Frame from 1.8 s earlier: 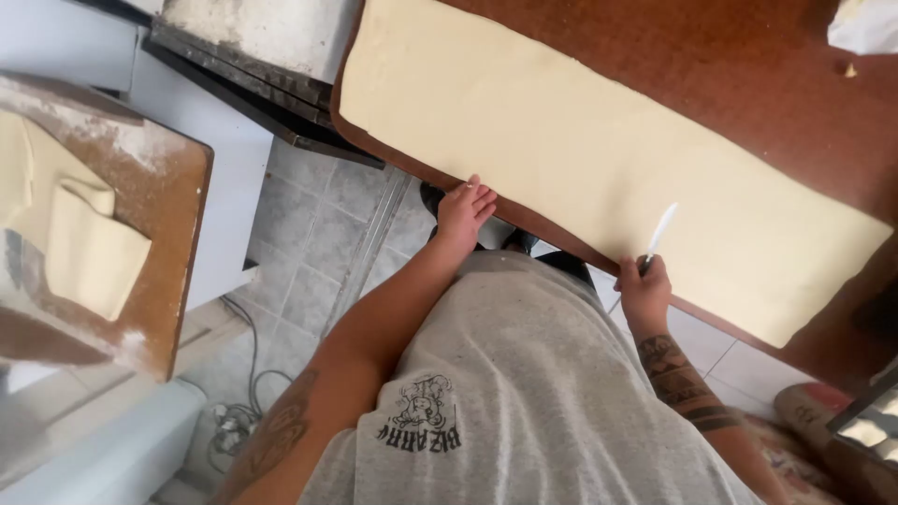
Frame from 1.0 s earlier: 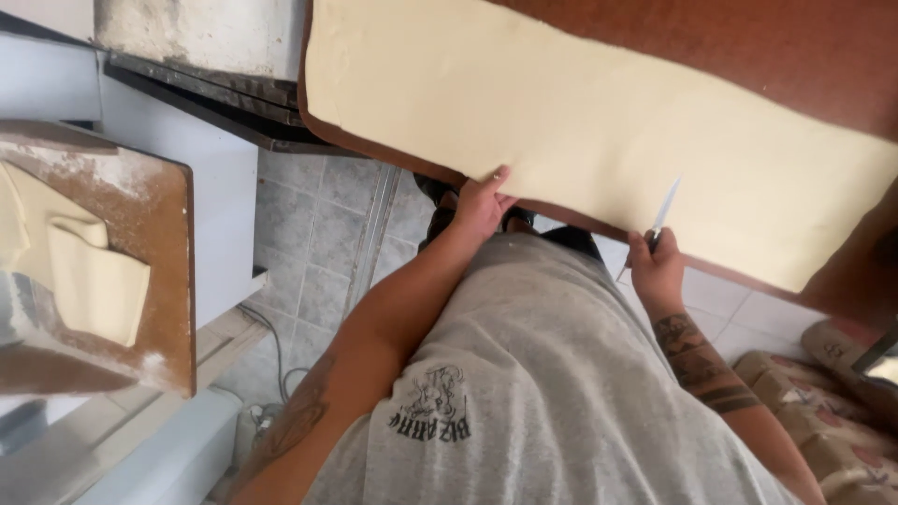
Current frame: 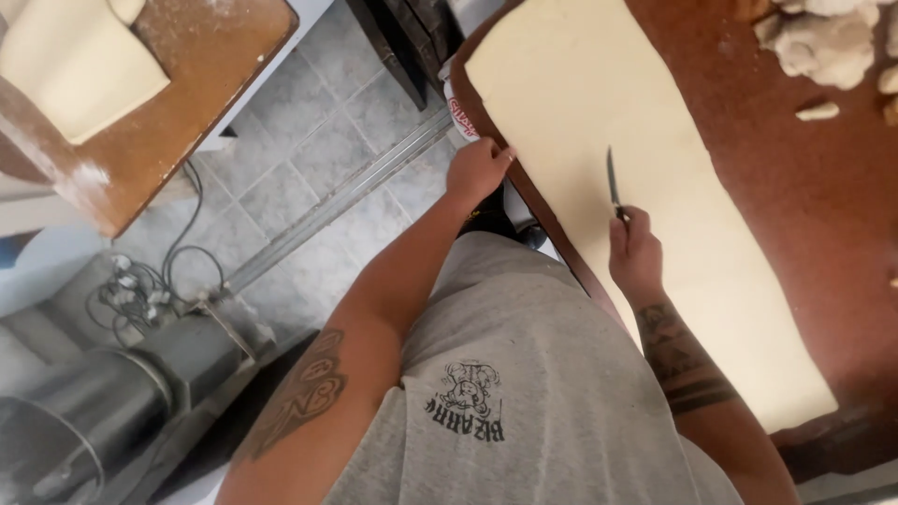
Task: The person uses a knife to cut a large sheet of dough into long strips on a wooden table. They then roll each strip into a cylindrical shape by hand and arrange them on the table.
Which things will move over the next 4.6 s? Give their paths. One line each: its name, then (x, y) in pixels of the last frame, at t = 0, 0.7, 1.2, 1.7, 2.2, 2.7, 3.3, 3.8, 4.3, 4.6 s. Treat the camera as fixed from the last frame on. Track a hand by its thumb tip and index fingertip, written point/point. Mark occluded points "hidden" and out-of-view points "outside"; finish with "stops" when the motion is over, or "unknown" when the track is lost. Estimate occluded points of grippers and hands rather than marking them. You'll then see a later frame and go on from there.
small knife with black handle: (616, 201) (499, 39) (499, 32) (548, 7) (549, 6) (533, 10) (502, 40) stops
left hand: (512, 150)/(498, 160) (508, 129)/(490, 67) (504, 130)/(489, 65) (505, 132)/(485, 62) (506, 132)/(484, 61) (506, 132)/(485, 65) stops
right hand: (615, 220)/(623, 214) (514, 80)/(507, 41) (515, 78)/(505, 33) (561, 52)/(555, 10) (567, 47)/(558, 7) (548, 52)/(539, 9) (520, 78)/(510, 40) stops

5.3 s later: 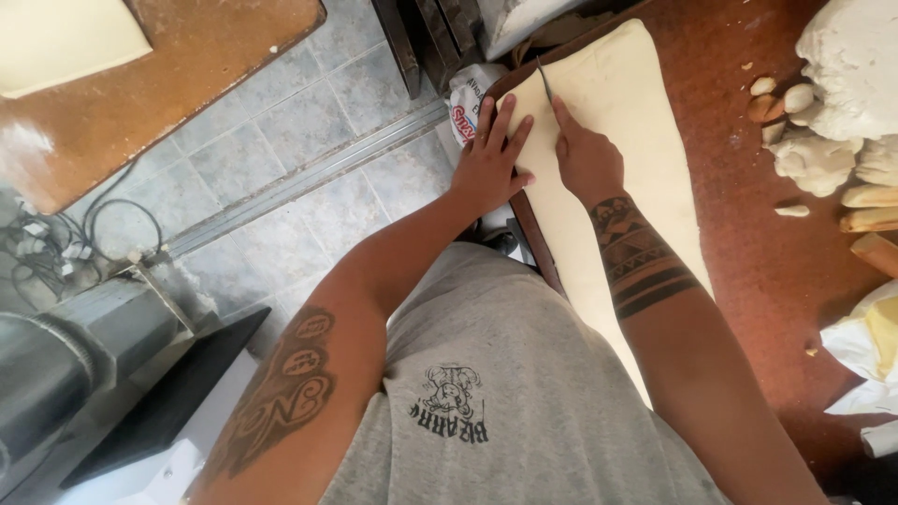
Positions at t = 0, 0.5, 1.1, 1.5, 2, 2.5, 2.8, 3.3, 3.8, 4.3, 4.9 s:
small knife with black handle: (550, 97) (549, 95) (549, 93) (550, 95) (558, 117) (572, 158) (579, 185) (596, 238) (609, 272) (626, 318) (638, 360)
left hand: (532, 180)/(530, 118) (534, 173)/(539, 111) (542, 172)/(539, 101) (539, 173)/(540, 102) (538, 175)/(539, 100) (550, 225)/(557, 183) (564, 279)/(570, 239) (570, 326)/(582, 292) (587, 371)/(596, 330) (604, 400)/(611, 369) (608, 402)/(611, 377)
right hand: (565, 137)/(557, 97) (561, 138)/(556, 96) (561, 132)/(554, 95) (559, 137)/(557, 97) (570, 158)/(566, 120) (582, 195)/(577, 162) (588, 218)/(586, 188) (607, 267)/(602, 239) (621, 301)/(615, 274) (635, 342)/(632, 318) (647, 385)/(643, 361)

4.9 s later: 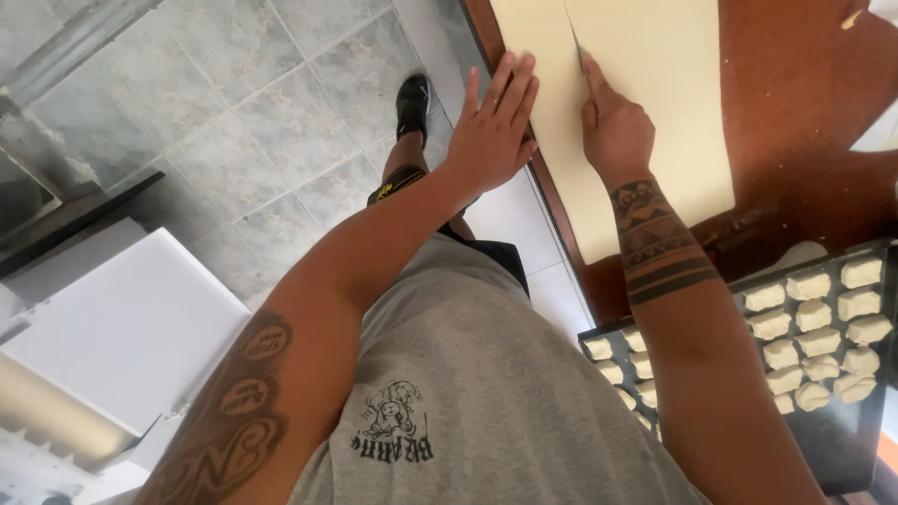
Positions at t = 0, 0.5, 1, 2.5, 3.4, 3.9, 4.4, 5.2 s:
small knife with black handle: (581, 56) (595, 103) (615, 155) (655, 253) (681, 82) outside outside outside
left hand: (537, 136)/(537, 77) (551, 185)/(578, 137) (560, 182)/(581, 139) (597, 261)/(623, 240) (504, 92)/(516, 37) outside outside outside
right hand: (596, 100)/(588, 57) (610, 151)/(603, 107) (630, 197)/(623, 159) (671, 281)/(661, 270) (681, 130)/(688, 76) outside outside outside

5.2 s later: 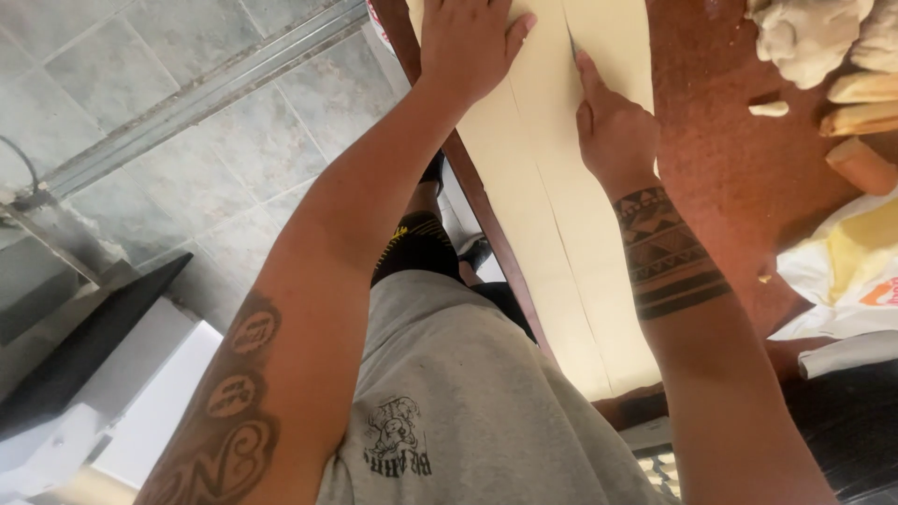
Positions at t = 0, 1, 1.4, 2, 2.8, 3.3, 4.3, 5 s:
small knife with black handle: (574, 49) (615, 216) (628, 260) (638, 299) (651, 350) (664, 377) (676, 410) (657, 400)
left hand: (530, 12)/outside (584, 277)/(605, 247) (598, 310)/(616, 273) (606, 342)/(622, 309) (612, 362)/(634, 342) (617, 397)/(644, 382) (625, 403)/(651, 385) (508, 346)/(514, 320)
right hand: (591, 102)/(582, 56) (626, 251)/(622, 221) (636, 288)/(632, 264) (647, 327)/(642, 306) (660, 381)/(655, 353) (681, 413)/(669, 381) (689, 435)/(679, 408) (648, 421)/(659, 402)

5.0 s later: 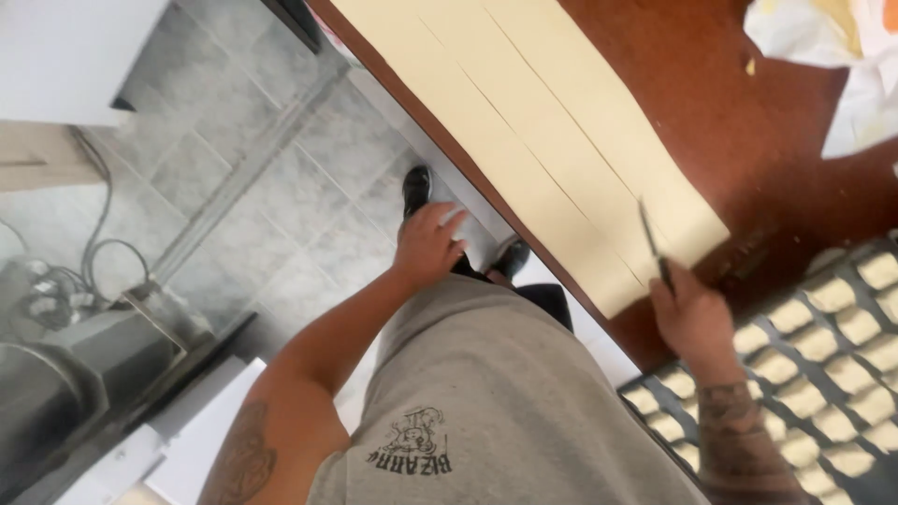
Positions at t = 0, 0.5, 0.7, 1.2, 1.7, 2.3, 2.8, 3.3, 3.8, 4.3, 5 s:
small knife with black handle: (658, 255) (504, 158) (492, 135) outside outside outside outside outside outside outside outside
left hand: (465, 240)/(465, 212) (340, 138)/(339, 117) (294, 70)/(291, 54) outside outside outside stops
right hand: (656, 284)/(665, 260) (487, 181)/(496, 188) (473, 168)/(480, 162) (405, 26)/(450, 3) outside outside outside outside outside outside outside

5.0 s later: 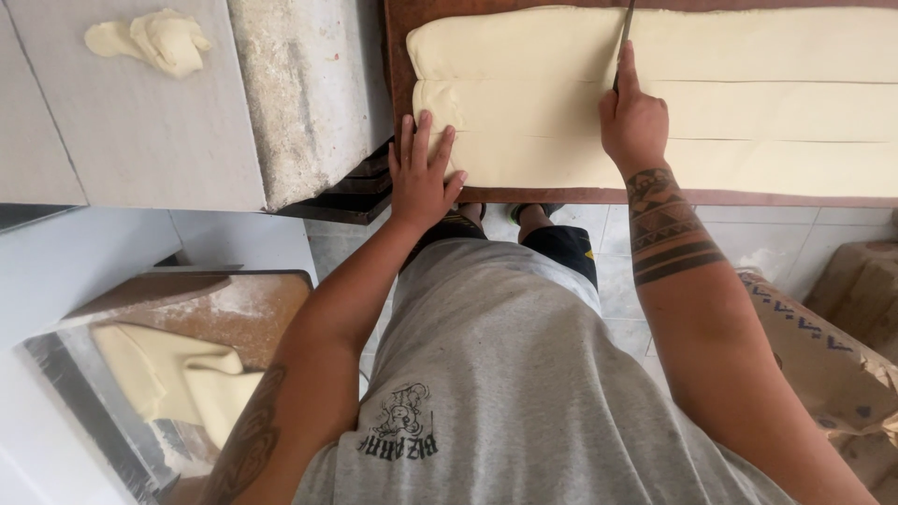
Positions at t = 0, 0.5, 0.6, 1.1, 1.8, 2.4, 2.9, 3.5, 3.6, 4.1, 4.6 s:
small knife with black handle: (624, 41) (618, 36) (620, 34) (609, 40) (605, 56) (597, 107) (580, 219) (784, 130) (800, 91) (812, 33) (810, 34)
left hand: (465, 172)/(452, 127) (519, 154)/(515, 107) (548, 156)/(548, 96) (574, 135)/(587, 78) (583, 103)/(601, 51) (578, 163)/(598, 109) (583, 169)/(596, 112) (683, 196)/(709, 146) (699, 187)/(729, 138) (707, 185)/(731, 134) (708, 185)/(733, 135)
right hand: (616, 92)/(628, 44) (612, 87)/(625, 39) (612, 87)/(626, 35) (604, 79)/(620, 29) (607, 79)/(616, 36) (588, 164)/(599, 117) (576, 262)/(583, 226) (754, 176)/(790, 133) (777, 145)/(806, 97) (790, 86)/(819, 34) (787, 88)/(818, 37)

